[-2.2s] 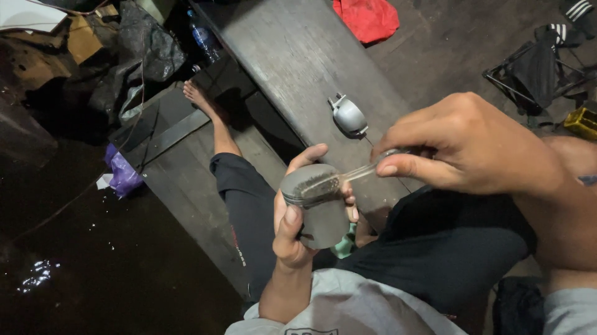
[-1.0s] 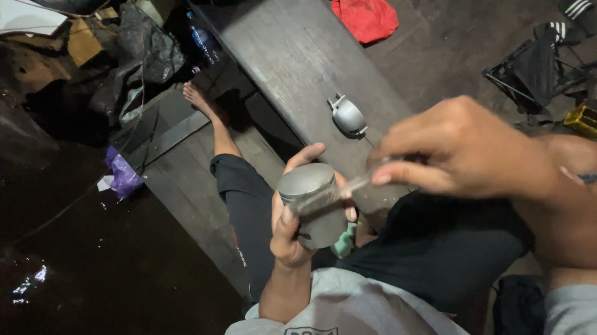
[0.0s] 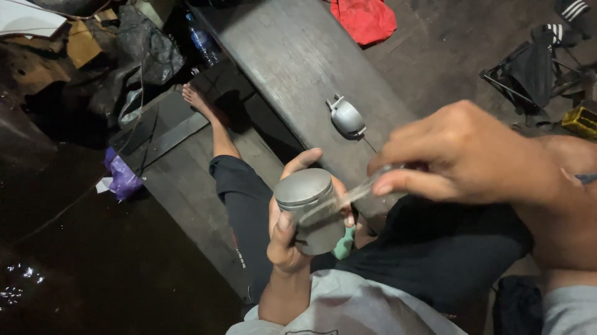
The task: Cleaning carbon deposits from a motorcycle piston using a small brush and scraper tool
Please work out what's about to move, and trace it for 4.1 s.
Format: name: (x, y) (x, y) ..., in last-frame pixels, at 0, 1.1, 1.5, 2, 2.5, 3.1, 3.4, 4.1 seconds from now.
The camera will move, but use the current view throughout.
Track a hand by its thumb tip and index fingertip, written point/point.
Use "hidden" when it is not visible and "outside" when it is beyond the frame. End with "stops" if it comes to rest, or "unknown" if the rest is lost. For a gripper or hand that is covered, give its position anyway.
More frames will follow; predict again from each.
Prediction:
gray metal piston: (309, 211) (311, 212) (313, 220) (323, 223) (310, 227) (298, 216) (268, 209) (262, 185)
clear-handled toothbrush: (359, 191) (365, 185) (365, 202) (365, 209) (368, 204) (363, 183) (374, 122) (346, 115)
left hand: (289, 214)/(315, 150) (291, 214)/(318, 151) (293, 224)/(321, 156) (303, 230)/(334, 159) (283, 234)/(317, 163) (277, 224)/(302, 152) (239, 216)/(266, 147) (264, 206)/(245, 130)
right hand: (382, 190)/(381, 180) (389, 181)/(393, 173) (389, 200)/(389, 185) (386, 209)/(384, 191) (390, 203)/(387, 190) (385, 186)/(385, 174) (392, 122)/(400, 118) (369, 113)/(362, 105)

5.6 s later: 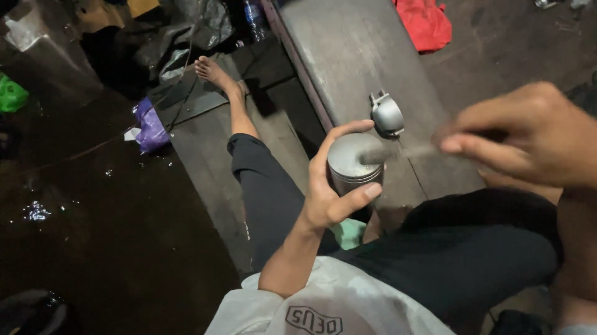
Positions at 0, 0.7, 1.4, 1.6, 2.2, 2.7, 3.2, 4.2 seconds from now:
gray metal piston: (356, 166) (405, 156) (426, 171) (426, 172) (419, 174) (400, 167) (396, 165) (383, 154)
clear-handled toothbrush: (419, 150) (483, 145) (504, 138) (493, 156) (488, 134) (473, 141) (462, 144) (428, 161)
left hand: (374, 192)/(368, 125) (433, 180)/(411, 109) (456, 190)/(436, 123) (456, 192)/(436, 124) (454, 193)/(422, 124) (437, 187)/(403, 118) (432, 186)/(398, 117) (415, 171)/(377, 105)
right hand: (453, 149)/(452, 146) (515, 155)/(509, 149) (530, 139)/(511, 143) (525, 157)/(508, 160) (514, 136)/(503, 142) (499, 145)/(481, 152) (489, 144)/(474, 157) (460, 164)/(457, 151)

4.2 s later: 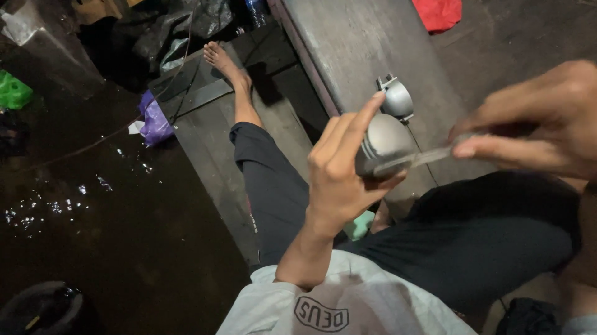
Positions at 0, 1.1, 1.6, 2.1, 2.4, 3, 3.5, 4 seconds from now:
gray metal piston: (384, 148) (380, 145) (296, 176) (212, 200) (215, 199) (221, 185) (231, 178) (237, 173)
clear-handled toothbrush: (432, 155) (420, 160) (363, 145) (292, 166) (292, 166) (308, 132) (317, 119) (326, 101)
left hand: (418, 167)/(380, 96) (406, 164)/(377, 96) (288, 190)/(309, 126) (173, 198)/(213, 161) (177, 193)/(212, 162) (196, 176)/(219, 155) (204, 168)/(228, 148) (208, 163)/(237, 139)
right hand: (465, 159)/(462, 145) (446, 164)/(454, 153) (389, 143)/(402, 149) (309, 159)/(315, 157) (306, 162)/(309, 159) (323, 121)/(333, 127) (331, 109)/(337, 111) (338, 96)/(343, 98)

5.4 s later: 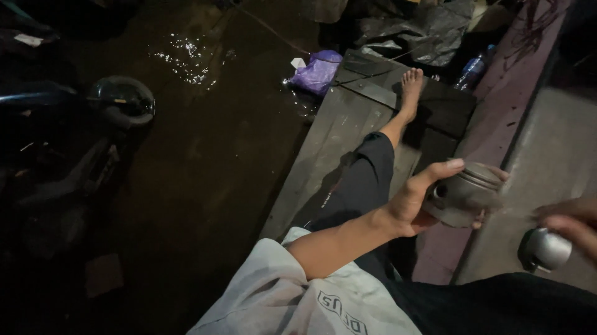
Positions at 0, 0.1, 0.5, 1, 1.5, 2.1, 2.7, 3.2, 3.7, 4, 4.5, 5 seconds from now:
gray metal piston: (464, 195) (464, 195) (466, 200) (488, 208) (499, 210) (492, 206) (491, 209) (491, 211) (495, 209) (493, 211) (505, 235) (554, 286)
clear-handled toothbrush: (516, 213) (498, 226) (534, 211) (516, 232) (507, 258) (499, 249) (501, 249) (539, 229) (541, 219) (542, 215) (519, 278) outside
left hand: (461, 165)/(506, 176) (458, 167)/(505, 180) (462, 171)/(510, 182) (483, 176)/(538, 190) (495, 176)/(556, 194) (482, 173)/(543, 190) (484, 177)/(541, 194) (487, 178)/(542, 195) (483, 175)/(535, 192) (474, 175)/(516, 191) (499, 203)/(560, 228) (553, 247)/outside
right hand: (547, 220)/(542, 220) (527, 234)/(520, 235) (556, 221)/(547, 232) (554, 247)/(541, 247) (534, 272)/(526, 274) (525, 265)/(526, 269) (524, 264)/(521, 263) (565, 245)/(554, 244) (536, 247)/(528, 248) (526, 243)/(520, 246) (552, 302)/(552, 293) outside

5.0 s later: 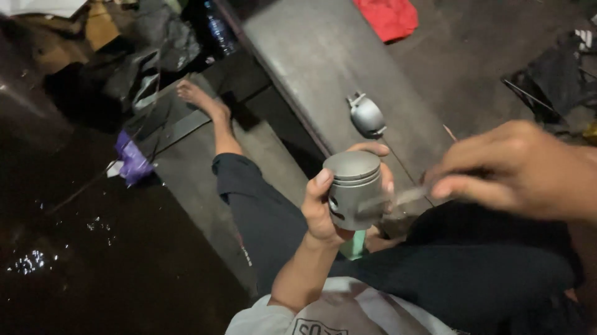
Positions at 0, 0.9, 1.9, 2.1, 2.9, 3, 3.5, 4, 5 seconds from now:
gray metal piston: (354, 191) (374, 190) (369, 174) (377, 171) (413, 166) (404, 166) (365, 149) (360, 155) (372, 155)
clear-handled toothbrush: (409, 195) (431, 201) (425, 169) (418, 190) (440, 204) (449, 188) (394, 168) (407, 179) (424, 153)
left hand: (326, 169)/(383, 147) (346, 167)/(404, 148) (336, 150)/(399, 133) (347, 148)/(411, 133) (388, 135)/(451, 132) (381, 135)/(439, 129) (330, 123)/(395, 106) (326, 130)/(390, 113) (338, 127)/(402, 108)
right hand: (444, 196)/(440, 189) (462, 202)/(456, 195) (455, 175)/(455, 158) (452, 198)/(454, 183) (467, 215)/(462, 211) (478, 196)/(475, 193) (424, 178)/(471, 182) (441, 185)/(459, 183) (466, 162)/(469, 148)

